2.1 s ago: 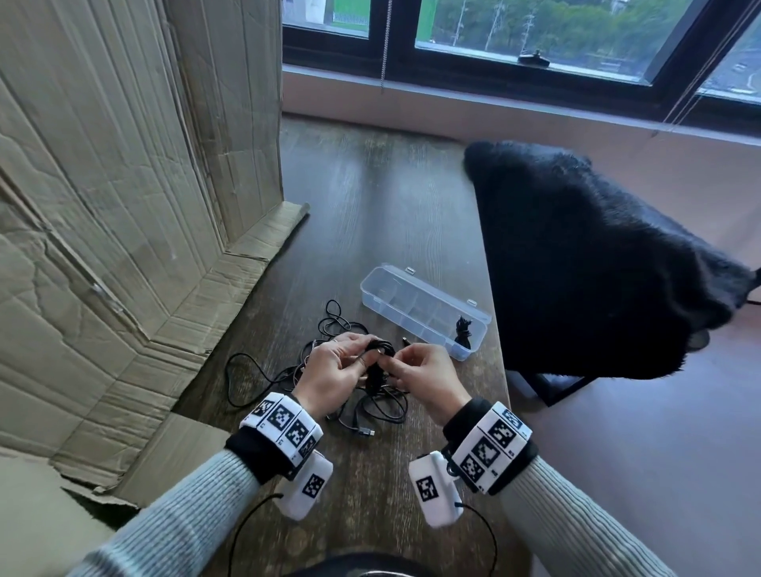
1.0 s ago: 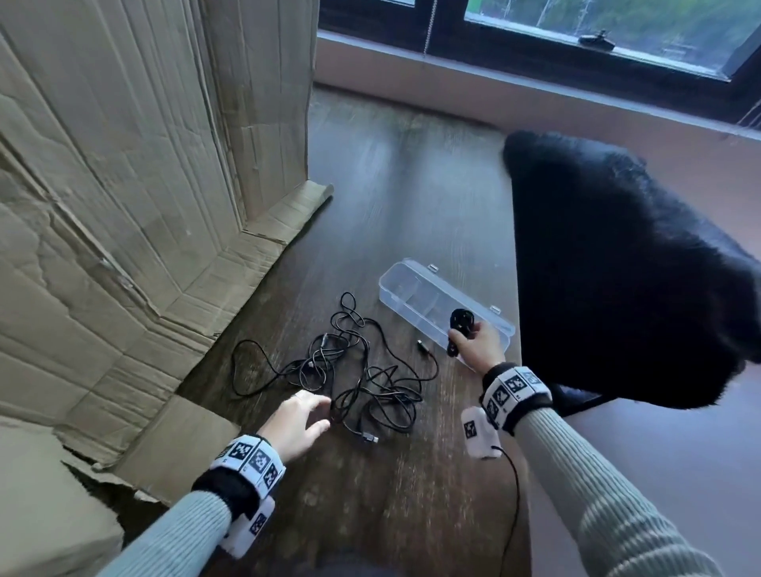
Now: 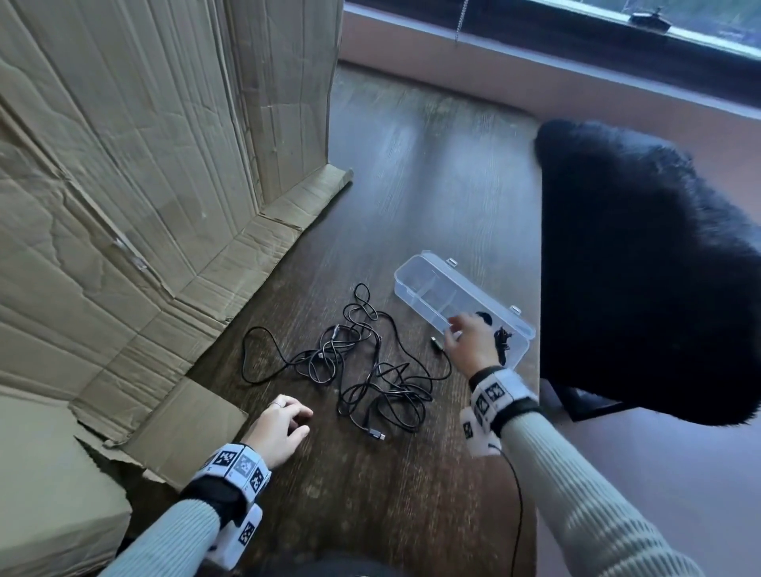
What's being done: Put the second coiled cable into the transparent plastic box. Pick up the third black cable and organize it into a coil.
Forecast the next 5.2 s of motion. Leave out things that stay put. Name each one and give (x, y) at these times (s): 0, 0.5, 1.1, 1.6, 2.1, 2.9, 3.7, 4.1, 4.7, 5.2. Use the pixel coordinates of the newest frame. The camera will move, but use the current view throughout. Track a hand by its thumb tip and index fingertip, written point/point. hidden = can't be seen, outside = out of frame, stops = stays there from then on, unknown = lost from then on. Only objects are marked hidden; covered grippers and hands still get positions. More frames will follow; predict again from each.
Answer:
black cable: (401, 393) (387, 412) (440, 368) (393, 364) (412, 381) (380, 391) (439, 325) (398, 359) (521, 365) (467, 393)
black cable: (360, 331) (360, 331) (365, 426) (360, 455) (378, 456) (339, 500) (343, 481) (339, 527) (349, 574) (349, 574)
black cable: (300, 357) (300, 357) (329, 382) (276, 377) stops
left hand: (308, 425)/(313, 415) (351, 437)/(354, 382) (324, 359)/(320, 345) (364, 396)/(371, 366) (373, 403)/(378, 401) (377, 346)/(365, 341) (336, 372)/(332, 374) (376, 364)/(379, 359) (306, 382)/(318, 365) (452, 412)/(464, 367)
right hand: (445, 329)/(448, 323) (395, 421)/(393, 406) (511, 382)/(498, 398) (398, 409)/(413, 368) (442, 399)/(433, 395) (402, 392)/(399, 372) (567, 362)/(542, 357) (411, 385)/(409, 358) (612, 337)/(584, 346) (527, 357)/(494, 350)

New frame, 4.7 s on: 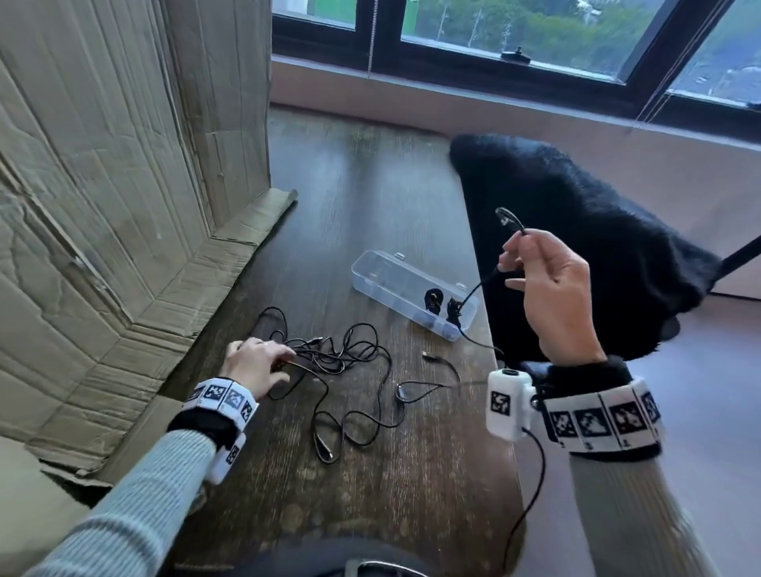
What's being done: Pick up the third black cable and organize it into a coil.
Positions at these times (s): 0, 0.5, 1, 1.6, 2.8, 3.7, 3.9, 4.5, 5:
black cable: (470, 297) (431, 324) (411, 301) (389, 303) (388, 339) (346, 325) (342, 325) (381, 340) (365, 294)
left hand: (285, 372)/(295, 355) (423, 346)/(426, 308) (380, 274)/(391, 288) (376, 283)/(374, 287) (398, 360)/(399, 350) (337, 304)/(349, 309) (331, 301)/(343, 304) (385, 325)/(379, 346) (376, 289)/(380, 300)
right hand: (522, 239)/(505, 248) (467, 259)/(443, 259) (443, 288)/(430, 287) (400, 314)/(388, 324) (404, 328)/(402, 327) (375, 342)/(376, 343) (364, 348)/(368, 362) (387, 338)/(391, 333) (407, 318)/(404, 339)

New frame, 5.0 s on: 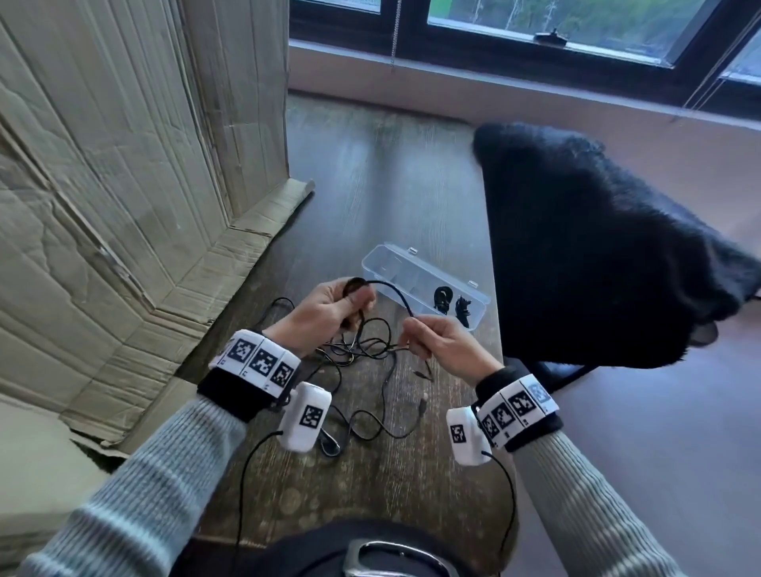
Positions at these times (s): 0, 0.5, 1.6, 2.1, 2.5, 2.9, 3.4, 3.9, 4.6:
black cable: (363, 295) (359, 298) (373, 338) (325, 286) (303, 272) (372, 297) (349, 288) (354, 296) (338, 299)
left hand: (372, 292)/(376, 302) (359, 271)/(373, 277) (379, 331)/(376, 350) (321, 277)/(329, 288) (300, 262)/(308, 273) (374, 292)/(386, 306) (357, 272)/(374, 275) (368, 275)/(367, 289) (337, 265)/(348, 275)
right hand: (405, 320)/(400, 340) (371, 327)/(374, 358) (381, 321)/(389, 307) (416, 314)/(417, 335) (445, 341)/(433, 344) (401, 299)/(400, 281) (402, 302)/(400, 303) (382, 332)/(373, 313) (367, 344)/(360, 345)

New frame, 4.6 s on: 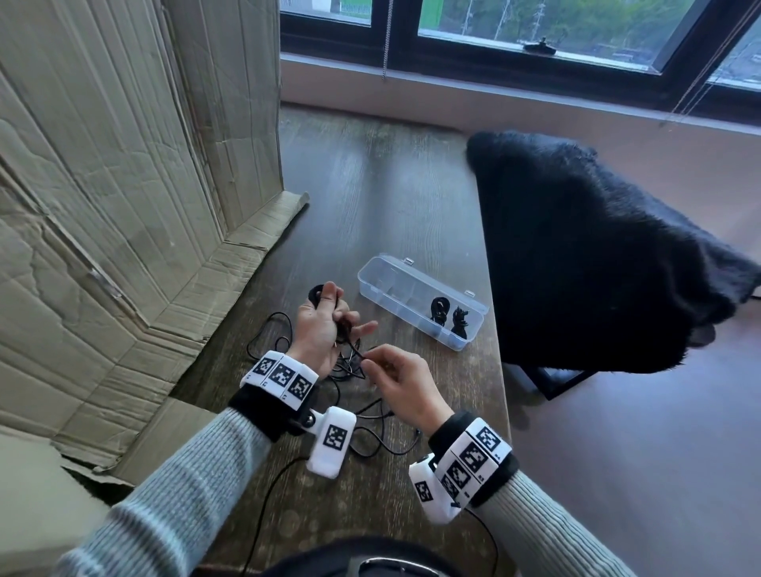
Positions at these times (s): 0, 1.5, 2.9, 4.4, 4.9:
black cable: (334, 316) (382, 355) (379, 358) (389, 355) (367, 312)
left hand: (332, 283)/(344, 292) (389, 371)/(381, 315) (371, 363)/(353, 362) (376, 354)/(378, 351) (353, 318)/(354, 322)
right hand: (364, 361)/(358, 363) (391, 348)/(384, 338) (426, 350)/(418, 355) (393, 333)/(387, 326) (388, 371)/(386, 376)

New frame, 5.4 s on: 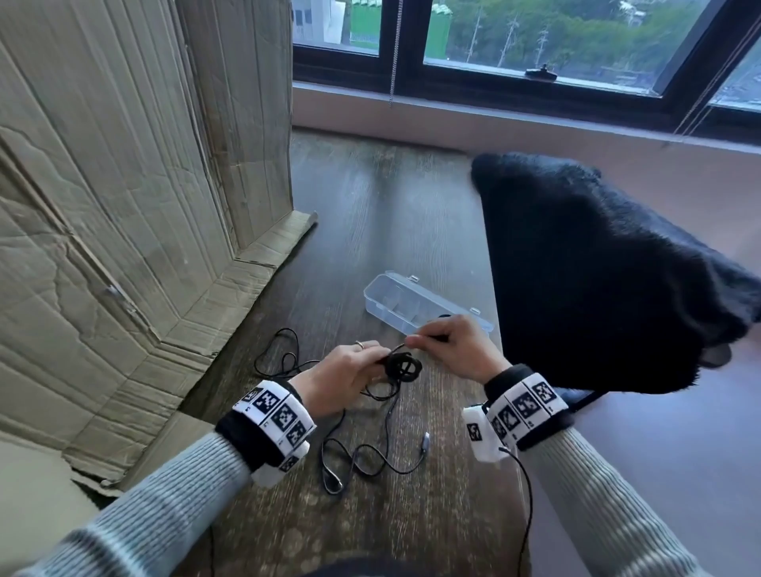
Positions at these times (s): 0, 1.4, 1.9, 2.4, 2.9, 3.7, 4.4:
black cable: (402, 366) (386, 326) (391, 329) (397, 350) (402, 340) (395, 349) (391, 366)
left hand: (388, 363)/(391, 359) (365, 339)/(367, 316) (372, 341)/(375, 319) (374, 349)/(388, 334) (385, 347)/(392, 327) (378, 357)/(384, 341) (376, 386)/(377, 367)
right hand: (405, 340)/(407, 344) (394, 336)/(406, 322) (385, 343)/(404, 328) (393, 362)/(391, 367) (406, 339)/(417, 340) (390, 354)/(399, 332) (400, 357)/(411, 338)

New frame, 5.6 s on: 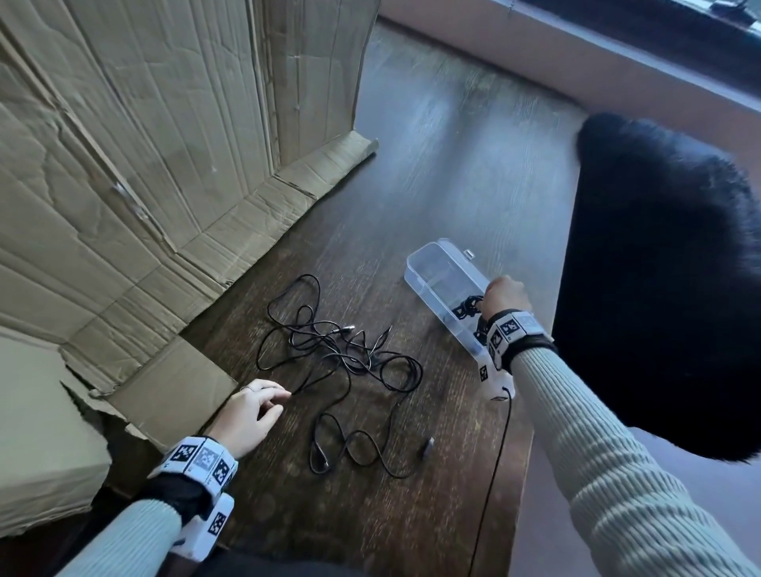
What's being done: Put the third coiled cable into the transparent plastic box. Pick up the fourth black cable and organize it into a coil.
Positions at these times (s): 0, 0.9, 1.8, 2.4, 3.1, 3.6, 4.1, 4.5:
black cable: (468, 307) (462, 309) (446, 312) (453, 320) stops
black cable: (363, 443) (363, 443) (363, 443) (363, 443) (376, 399) (431, 357) (524, 341) (458, 295)
black cable: (309, 331) (309, 331) (309, 331) (309, 331) (323, 344) (349, 437) (302, 387) (302, 387)
left hand: (279, 408)/(289, 398) (283, 407)/(295, 398) (294, 401)/(302, 391) (309, 410)/(312, 404) (298, 288)/(299, 281) (410, 343)/(418, 334) (317, 320)/(317, 327) (406, 297)/(419, 288)
right hand: (489, 300)/(487, 299) (476, 302)/(471, 306) (457, 310)/(461, 311) (384, 464)/(379, 435) (531, 421)/(515, 400) (445, 366)/(432, 388) outside (533, 375)/(554, 351)

